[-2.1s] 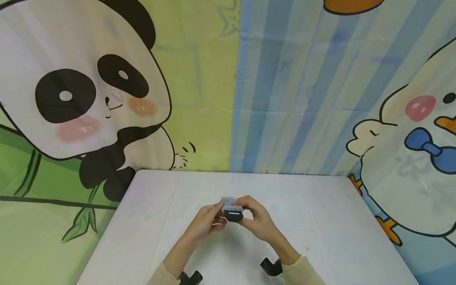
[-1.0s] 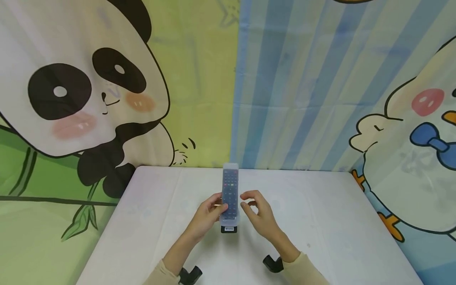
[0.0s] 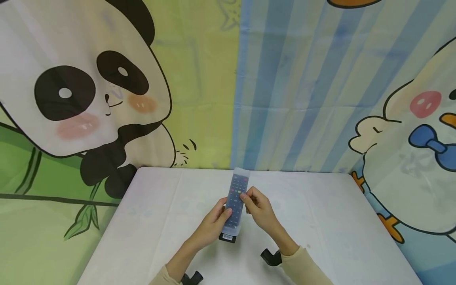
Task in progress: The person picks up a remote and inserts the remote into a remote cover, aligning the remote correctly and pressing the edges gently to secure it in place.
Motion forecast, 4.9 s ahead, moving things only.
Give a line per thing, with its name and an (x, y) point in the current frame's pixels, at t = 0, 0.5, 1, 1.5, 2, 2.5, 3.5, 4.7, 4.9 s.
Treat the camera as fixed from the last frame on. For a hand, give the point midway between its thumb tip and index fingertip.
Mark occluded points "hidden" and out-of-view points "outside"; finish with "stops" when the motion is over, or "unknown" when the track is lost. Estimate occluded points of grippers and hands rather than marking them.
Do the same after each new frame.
black remote control: (234, 207) (232, 207) (234, 200) (236, 202) (244, 207) (248, 207) (242, 220) (234, 227) (227, 216)
translucent silicone remote cover: (235, 203) (234, 201) (236, 195) (238, 198) (246, 203) (248, 204) (242, 217) (233, 224) (227, 215)
left hand: (231, 205) (231, 205) (230, 197) (232, 199) (236, 204) (237, 212) (229, 202) (232, 205) (226, 196)
right hand: (242, 200) (241, 200) (240, 205) (235, 199) (243, 199) (245, 196) (238, 206) (229, 214) (232, 213)

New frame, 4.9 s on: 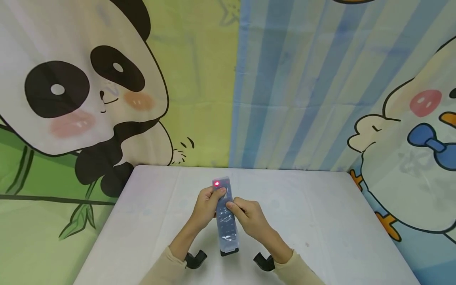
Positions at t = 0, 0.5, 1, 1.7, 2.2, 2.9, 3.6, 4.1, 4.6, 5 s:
black remote control: (226, 216) (220, 218) (225, 226) (221, 225) (223, 229) (238, 210) (239, 206) (236, 199) (242, 202) (243, 207)
translucent silicone remote cover: (225, 215) (220, 216) (225, 226) (221, 224) (223, 229) (238, 210) (239, 206) (236, 199) (242, 202) (243, 207)
left hand: (225, 196) (219, 193) (226, 205) (223, 200) (231, 204) (225, 221) (229, 219) (235, 211) (238, 213) (232, 208)
right hand: (231, 213) (229, 219) (232, 222) (230, 217) (224, 218) (238, 194) (239, 188) (237, 185) (244, 191) (241, 192)

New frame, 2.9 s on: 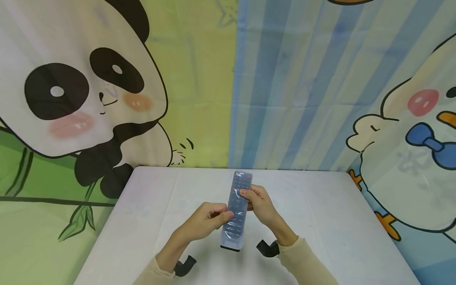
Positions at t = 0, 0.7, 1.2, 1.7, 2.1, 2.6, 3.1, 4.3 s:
black remote control: (237, 211) (238, 206) (235, 199) (241, 203) (242, 208) (241, 204) (239, 211) (223, 212)
translucent silicone remote cover: (237, 210) (238, 206) (235, 199) (241, 203) (242, 208) (241, 204) (239, 209) (223, 218)
left hand: (224, 221) (228, 219) (234, 211) (237, 213) (231, 208) (229, 206) (236, 213) (223, 205)
right hand: (237, 194) (238, 189) (236, 186) (243, 191) (240, 193) (242, 191) (235, 193) (236, 209)

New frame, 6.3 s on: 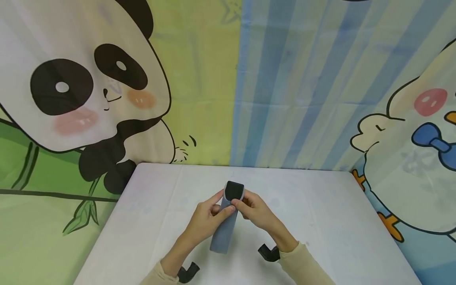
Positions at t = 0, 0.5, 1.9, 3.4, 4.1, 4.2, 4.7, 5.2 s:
black remote control: (227, 216) (228, 217) (227, 224) (229, 226) (226, 229) (225, 229) (220, 223) (219, 214)
translucent silicone remote cover: (226, 222) (227, 222) (226, 229) (227, 230) (224, 233) (223, 233) (218, 226) (218, 215)
left hand: (229, 199) (230, 207) (231, 218) (231, 227) (230, 226) (229, 225) (226, 216) (225, 210)
right hand: (230, 200) (237, 201) (243, 209) (241, 225) (237, 226) (236, 224) (241, 212) (245, 205)

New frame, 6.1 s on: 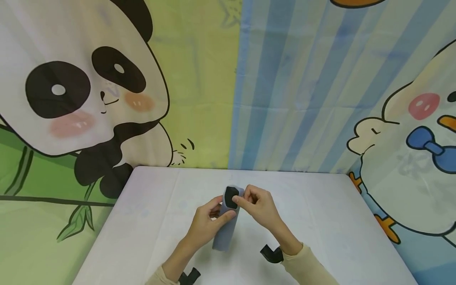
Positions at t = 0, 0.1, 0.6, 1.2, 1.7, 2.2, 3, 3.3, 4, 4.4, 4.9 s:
black remote control: (227, 218) (228, 217) (234, 222) (238, 231) (235, 231) (237, 233) (239, 239) (230, 234) (226, 224) (229, 218) (225, 219)
translucent silicone remote cover: (227, 221) (228, 220) (234, 225) (238, 234) (235, 234) (237, 236) (239, 242) (230, 237) (226, 226) (229, 218) (225, 220)
left hand: (231, 206) (230, 207) (223, 215) (226, 220) (217, 217) (222, 215) (219, 224) (217, 212) (221, 208) (222, 201) (231, 216)
right hand: (240, 203) (236, 201) (235, 204) (238, 210) (233, 209) (233, 208) (231, 214) (229, 211) (225, 201) (232, 196) (233, 198)

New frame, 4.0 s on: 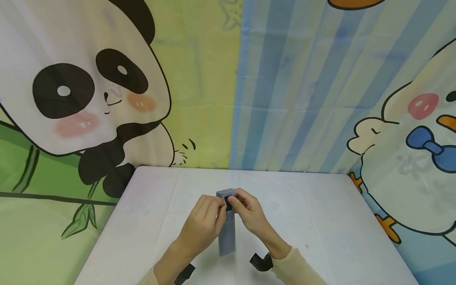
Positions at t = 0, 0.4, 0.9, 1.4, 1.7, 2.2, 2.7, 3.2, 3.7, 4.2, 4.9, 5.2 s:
black remote control: (227, 222) (229, 216) (225, 217) (225, 234) (227, 228) (226, 226) (225, 223) (225, 227) (223, 226) (228, 233) (229, 226) (226, 223)
translucent silicone remote cover: (227, 224) (229, 217) (225, 218) (225, 235) (227, 228) (226, 226) (225, 224) (225, 228) (223, 227) (228, 233) (229, 227) (226, 224)
left hand: (222, 206) (223, 200) (232, 214) (235, 230) (236, 225) (236, 222) (233, 221) (233, 227) (230, 220) (237, 231) (237, 221) (235, 222)
right hand: (226, 200) (232, 194) (234, 196) (241, 216) (242, 214) (240, 213) (231, 211) (232, 213) (233, 217) (243, 217) (236, 210) (233, 208)

